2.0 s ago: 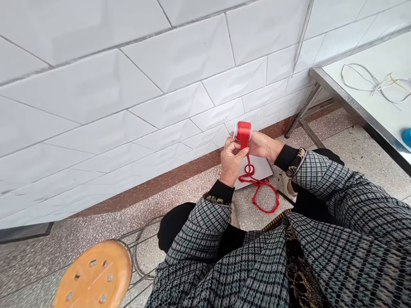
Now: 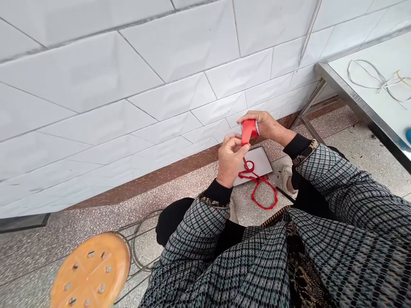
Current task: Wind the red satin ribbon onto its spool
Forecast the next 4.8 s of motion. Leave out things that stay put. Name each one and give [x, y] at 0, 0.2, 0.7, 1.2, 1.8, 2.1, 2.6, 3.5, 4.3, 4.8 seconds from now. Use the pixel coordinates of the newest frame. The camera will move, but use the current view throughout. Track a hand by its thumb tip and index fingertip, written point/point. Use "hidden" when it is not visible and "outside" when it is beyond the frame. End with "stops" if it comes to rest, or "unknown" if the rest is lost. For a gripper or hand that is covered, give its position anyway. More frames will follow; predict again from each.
left hand: [250, 144]/[246, 147] [254, 144]/[248, 145] [250, 139]/[249, 143] [250, 142]/[248, 148] [259, 149]/[253, 149] [255, 146]/[251, 146] [258, 144]/[253, 146] [253, 139]/[246, 143] [253, 141]/[240, 122] [250, 138]/[246, 137]
right hand: [245, 130]/[240, 127] [246, 124]/[239, 125] [246, 128]/[236, 128] [250, 128]/[238, 130] [251, 121]/[240, 121] [254, 120]/[242, 120] [248, 120]/[243, 118] [244, 127]/[243, 126] [240, 135]/[242, 137] [246, 120]/[235, 120]

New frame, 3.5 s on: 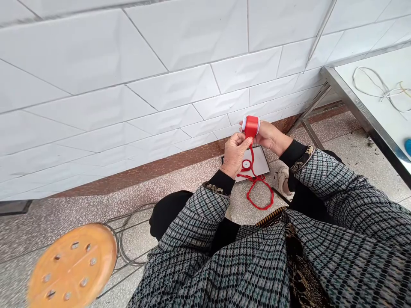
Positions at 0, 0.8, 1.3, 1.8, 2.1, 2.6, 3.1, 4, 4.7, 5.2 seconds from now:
left hand: [254, 138]/[247, 141] [254, 140]/[242, 120] [251, 137]/[247, 136] [252, 137]/[245, 137] [247, 136]/[236, 144] [247, 138]/[239, 134] [245, 138]/[238, 141] [241, 133]/[237, 142] [249, 139]/[242, 140] [256, 141]/[247, 150]
right hand: [245, 125]/[244, 124] [240, 133]/[243, 135] [249, 118]/[237, 118] [253, 115]/[241, 113] [254, 116]/[240, 112] [254, 118]/[240, 116] [254, 118]/[241, 113] [256, 117]/[242, 112] [258, 115]/[245, 109] [250, 122]/[243, 118]

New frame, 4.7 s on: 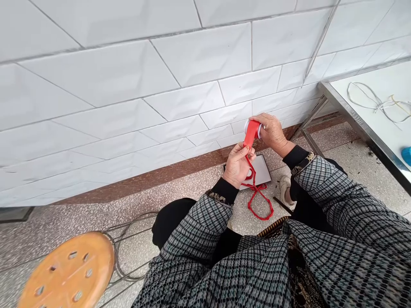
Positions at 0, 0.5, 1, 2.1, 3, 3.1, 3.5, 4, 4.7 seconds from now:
white spool wound with red ribbon: [253, 129] [253, 132] [254, 134] [247, 139] [252, 133] [252, 133] [253, 132] stops
left hand: [252, 147]/[245, 148] [258, 149]/[249, 158] [256, 147]/[250, 148] [253, 149]/[245, 139] [251, 143]/[241, 150] [251, 143]/[240, 152] [254, 146]/[246, 146] [252, 147]/[241, 152] [258, 150]/[253, 153]
right hand: [260, 125]/[248, 119] [253, 131]/[246, 127] [251, 137]/[251, 136] [244, 144]/[236, 130] [256, 131]/[243, 124] [255, 131]/[243, 124] [254, 130]/[243, 124] [257, 128]/[246, 121] [249, 129]/[245, 126]

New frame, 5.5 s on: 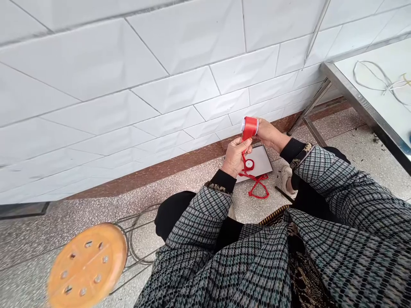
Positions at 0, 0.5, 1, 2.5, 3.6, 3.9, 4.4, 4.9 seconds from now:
white spool wound with red ribbon: [250, 127] [250, 133] [251, 137] [252, 126] [252, 123] [250, 123] [251, 121] [247, 127]
left hand: [255, 138]/[243, 149] [258, 145]/[251, 145] [262, 149]/[250, 126] [253, 137]/[243, 146] [251, 142]/[245, 141] [253, 142]/[248, 141] [253, 140]/[248, 142] [252, 138]/[247, 140]
right hand: [244, 128]/[247, 127] [235, 132]/[240, 134] [237, 143]/[236, 143] [247, 125]/[240, 118] [248, 123]/[242, 116] [249, 122]/[240, 115] [246, 119]/[243, 114] [238, 123]/[241, 124]

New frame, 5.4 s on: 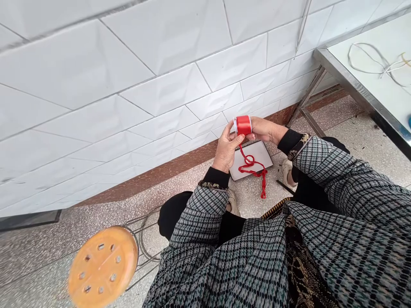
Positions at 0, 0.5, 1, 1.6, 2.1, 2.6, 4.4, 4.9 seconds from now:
white spool wound with red ribbon: [243, 126] [238, 128] [240, 129] [241, 120] [244, 115] [248, 104] [243, 10] outside
red satin ribbon: [249, 165] [248, 165] [248, 165] [253, 156] [246, 165] [247, 166] [264, 152] [279, 169]
left hand: [247, 135]/[238, 122] [246, 137]/[238, 128] [244, 135]/[238, 138] [235, 130]/[229, 136] [239, 134]/[236, 143] [241, 133]/[232, 139] [226, 101]/[251, 96] unknown
right hand: [236, 130]/[242, 127] [235, 137]/[242, 135] [241, 124]/[230, 122] [245, 115]/[232, 112] [247, 109]/[236, 105] [254, 102]/[239, 96] unknown

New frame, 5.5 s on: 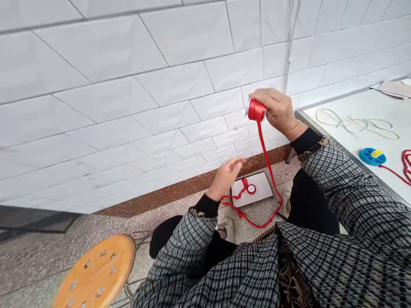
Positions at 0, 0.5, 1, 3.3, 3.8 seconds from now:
white spool wound with red ribbon: [257, 110] [245, 141] [244, 150] stops
red satin ribbon: [274, 188] [256, 177] [258, 178] [261, 180] [261, 180]
left hand: [242, 167]/[246, 169] [239, 139]/[248, 150] [241, 148]/[241, 155] [245, 154]/[246, 157] [245, 154]/[243, 159]
right hand: [260, 101]/[246, 97] [244, 136]/[237, 134] [243, 150]/[237, 145] [245, 147]/[244, 148] [243, 154]/[242, 151]

